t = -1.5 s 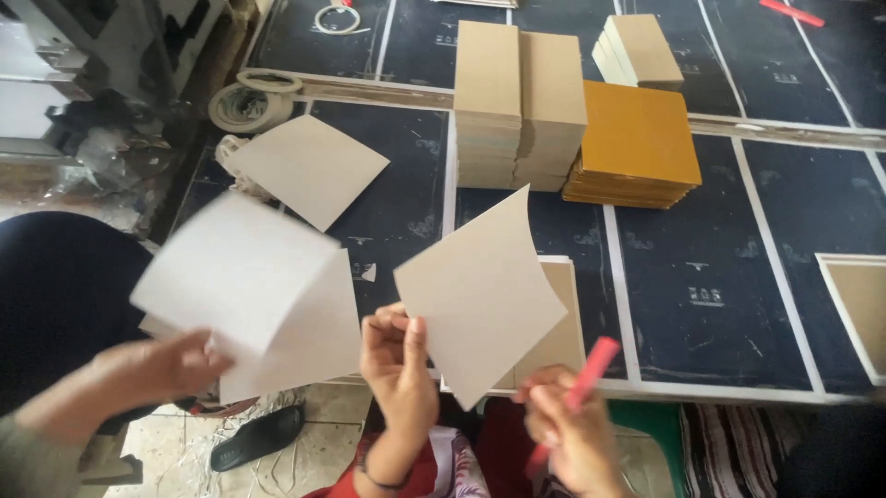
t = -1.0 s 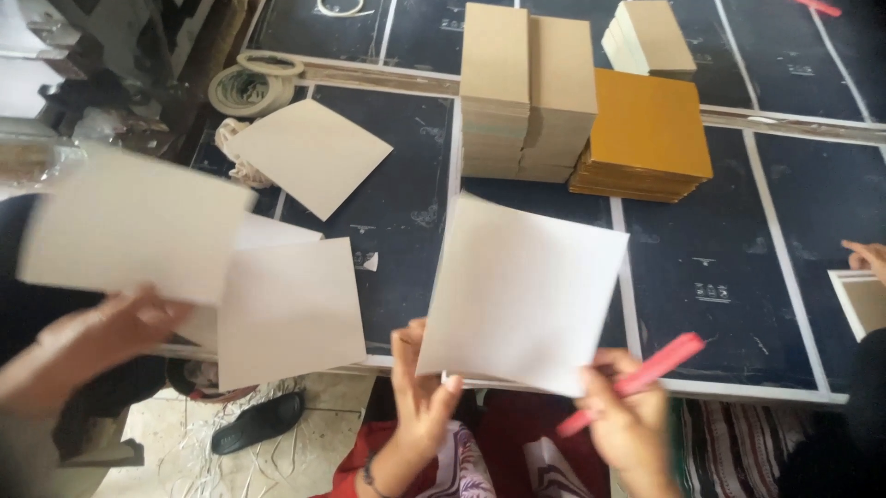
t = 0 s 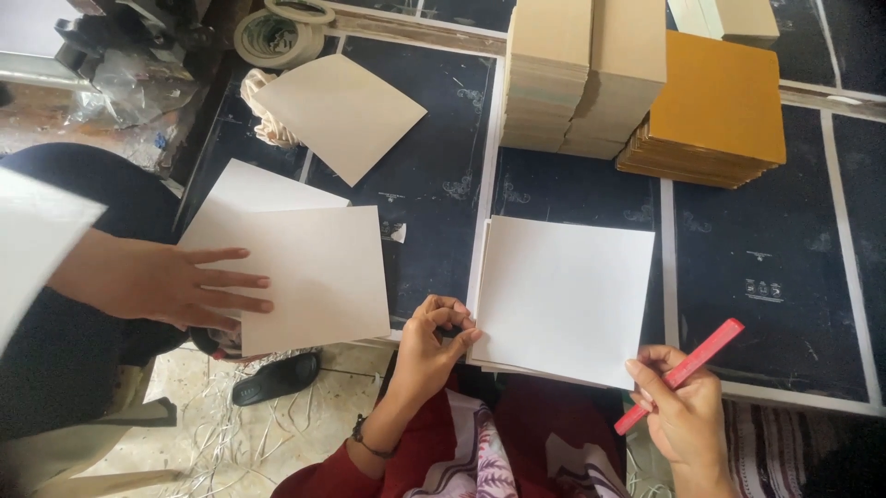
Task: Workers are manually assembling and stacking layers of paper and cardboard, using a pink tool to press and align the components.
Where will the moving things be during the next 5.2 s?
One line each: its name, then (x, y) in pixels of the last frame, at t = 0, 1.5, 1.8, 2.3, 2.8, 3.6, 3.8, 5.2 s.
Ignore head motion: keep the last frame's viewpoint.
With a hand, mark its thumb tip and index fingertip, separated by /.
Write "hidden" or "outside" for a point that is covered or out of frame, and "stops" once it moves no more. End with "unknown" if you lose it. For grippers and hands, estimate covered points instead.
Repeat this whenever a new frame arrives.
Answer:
pink flat stick tool: (678, 375) (658, 352) (656, 351) (658, 351) (699, 306) (556, 298) (611, 263) outside
white paper sheet: (562, 300) (539, 296) (546, 298) (548, 299) (548, 294) (548, 284) (550, 289) (550, 293)
bunch of gold foil covers: hidden (811, 273) (811, 273) (811, 273) (811, 273) (811, 273) (811, 273) (812, 292)
left hand: (480, 330)/(475, 332) (475, 334)/(471, 334) (476, 335)/(469, 333) (481, 333)/(461, 320) (498, 360)/(507, 336) (500, 369)/(500, 358) (499, 366)/(500, 358) (453, 307)/(461, 302)
right hand: (631, 364)/(633, 362) (614, 345)/(621, 352) (619, 349)/(622, 350) (620, 348)/(633, 346) (696, 316)/(691, 300) (541, 290)/(520, 286) (591, 268)/(569, 239) (828, 297)/(846, 309)

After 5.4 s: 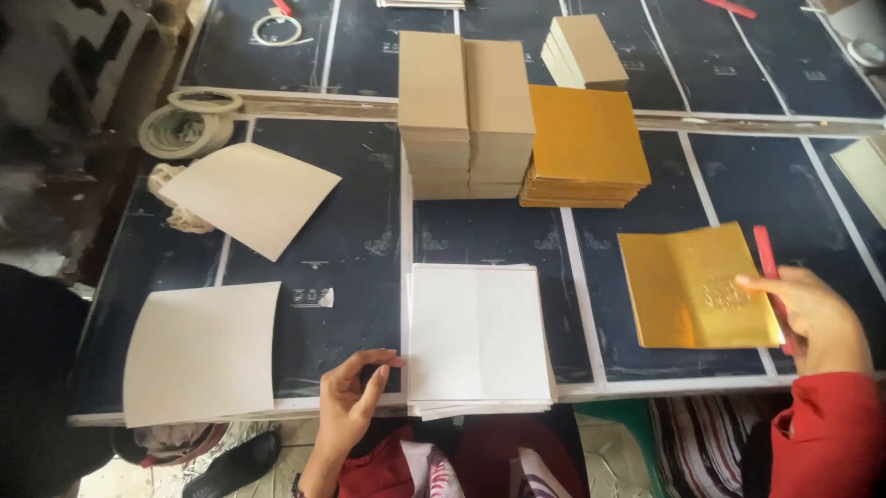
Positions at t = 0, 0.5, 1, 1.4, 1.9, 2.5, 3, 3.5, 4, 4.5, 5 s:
pink flat stick tool: (774, 288) (761, 178) (553, 196) (556, 197) (554, 131) (542, 90) (546, 83) (669, 63) (600, 260) (577, 214) (511, 175)
bunch of gold foil covers: (698, 288) (666, 213) (479, 182) (480, 180) (470, 177) (470, 177) (470, 177) (470, 177) (470, 177) hidden hidden
bunch of gold covers with cardboard backs: (421, 4) (421, 4) (421, 4) (421, 4) (421, 4) (421, 4) (463, 32) (521, 27) (515, 216) (477, 191) (459, 205)
left hand: (387, 366)/(396, 358) (387, 366)/(398, 361) (382, 366)/(393, 363) (383, 364)/(395, 362) (382, 366)/(394, 358) (381, 366)/(393, 361) (379, 366)/(392, 365) (402, 322)/(342, 264) (453, 228)/(447, 204) (427, 197)/(403, 163) (437, 388)/(441, 365)
right hand: (735, 281)/(742, 286) (715, 203)/(740, 187) (527, 198)/(542, 176) (533, 199)/(552, 197) (528, 127)/(527, 120) (503, 66)/(500, 82) (513, 50)/(533, 56) (610, 48)/(627, 48) (582, 206)/(561, 243) (541, 213)/(544, 198) (499, 179)/(491, 149)

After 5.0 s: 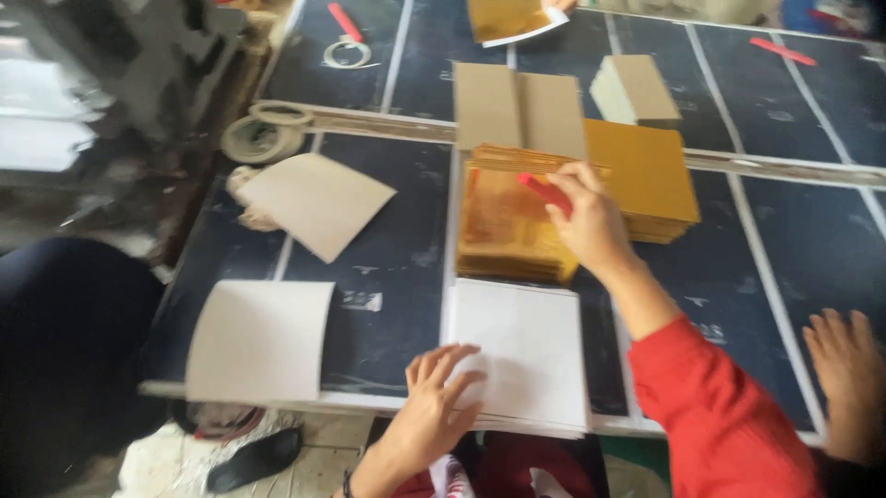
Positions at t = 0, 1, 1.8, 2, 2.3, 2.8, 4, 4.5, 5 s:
pink flat stick tool: (565, 205) (554, 451) (642, 415) (668, 415) (635, 414) (630, 410) (612, 400) (635, 353) (504, 360)
white paper sheet: (260, 340) (252, 317) (512, 364) (555, 340) (531, 351) (529, 353) (517, 354) (519, 353) (515, 344)
gold cover with cardboard back: (516, 224) (516, 356) (469, 350) (458, 348) (458, 348) (458, 348) hidden hidden hidden
left hand: (478, 401)/(483, 378) (245, 306)/(236, 288) (454, 299)/(464, 292) (460, 337)/(450, 331) (458, 383)/(452, 384) (458, 388)/(453, 386) (455, 389)/(452, 373) (515, 468)/(525, 427) (499, 453)/(521, 425)
right hand: (553, 207)/(548, 179) (523, 437)/(531, 415) (603, 407)/(605, 401) (623, 403)/(627, 401) (598, 405)/(602, 404) (595, 402)/(598, 399) (583, 404)/(592, 400) (642, 369)/(621, 339) (509, 333)/(501, 327)

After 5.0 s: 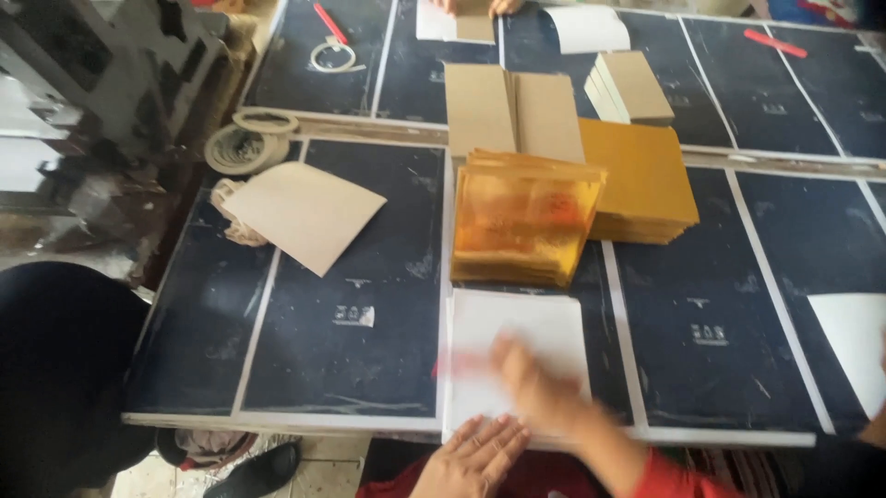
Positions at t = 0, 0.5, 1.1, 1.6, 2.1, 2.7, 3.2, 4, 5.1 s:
pink flat stick tool: (505, 371) (519, 370) (595, 289) (563, 224) (568, 208) (564, 469) (641, 416) (650, 427) (628, 412)
white paper sheet: (306, 214) (306, 214) (306, 214) (301, 210) (290, 213) (340, 216) (496, 378) (534, 370) (524, 365)
gold cover with cardboard back: hidden hidden (526, 225) (519, 226) (516, 245) (524, 367) (545, 446) (545, 446) hidden
left hand: (505, 468)/(526, 438) (497, 467)/(522, 444) (492, 450)/(504, 421) (355, 240)/(351, 226) (343, 240)/(340, 222) (287, 192)/(291, 192) (474, 294)/(473, 301) (461, 402)/(455, 399) (455, 403)/(450, 400)
right hand: (510, 342)/(501, 337) (507, 360)/(493, 371) (597, 299)/(588, 274) (549, 225)/(541, 189) (540, 228)/(546, 195) (527, 451)/(536, 427) (594, 406)/(600, 407) (606, 416)/(612, 415) (589, 405)/(594, 406)

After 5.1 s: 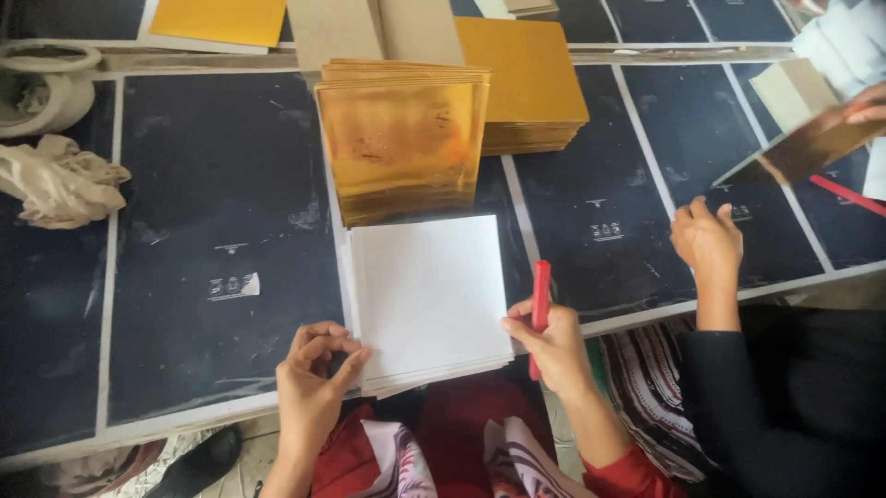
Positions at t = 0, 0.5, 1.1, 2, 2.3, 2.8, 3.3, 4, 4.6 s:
pink flat stick tool: (539, 320) (537, 322) (516, 297) (397, 327) (450, 278) (473, 348) (481, 154) (446, 114) (502, 325)
gold cover with cardboard back: hidden hidden hidden hidden hidden hidden (403, 149) (394, 152) (432, 289)
left hand: (366, 351)/(360, 350) (365, 352)/(356, 350) (437, 412)/(434, 378) (412, 391)/(424, 384) (414, 393)/(427, 382) (412, 398)/(427, 386) (404, 400)/(408, 386) (300, 348)/(305, 332) (304, 347)/(307, 329)
right hand: (502, 321)/(508, 321) (499, 322)/(511, 325) (524, 309)/(489, 281) (361, 310)/(370, 306) (437, 274)/(455, 278) (454, 332)/(451, 326) (474, 166)/(473, 146) (426, 119)/(423, 85) (490, 297)/(479, 299)

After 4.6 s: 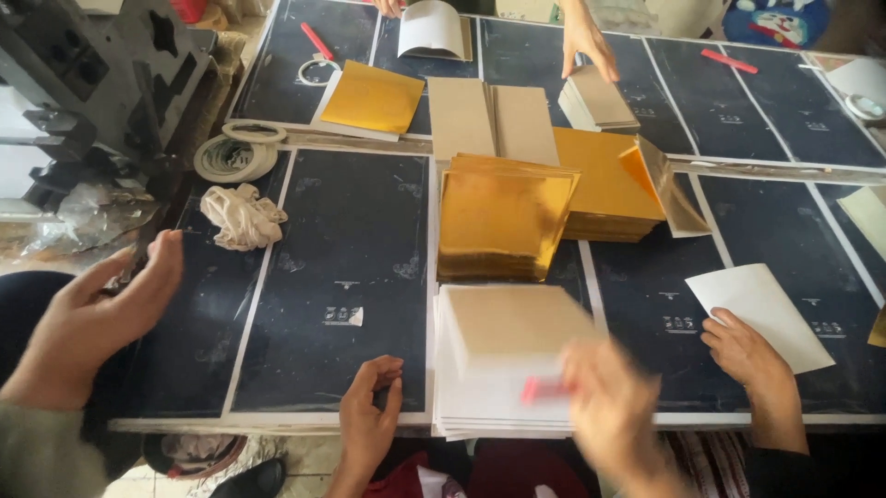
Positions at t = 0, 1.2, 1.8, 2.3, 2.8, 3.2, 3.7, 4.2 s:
pink flat stick tool: (579, 390) (624, 314) (538, 373) (542, 369) stops
white paper sheet: hidden hidden hidden (141, 255) (141, 255) (141, 255) (141, 255) (209, 338)
gold cover with cardboard back: (519, 346) (504, 361) stops
left hand: (395, 380)/(400, 365) (425, 385)/(398, 339) (380, 373)/(383, 364) (393, 391)/(397, 391) (368, 411)/(369, 403) (366, 413)/(366, 405) (270, 386)/(276, 370) (284, 367)/(285, 363)
right hand: (569, 363)/(559, 362) (599, 324)/(598, 327) (513, 368)/(516, 339) (516, 364)/(518, 336) (513, 370)/(528, 339) (517, 364)/(525, 341) stops

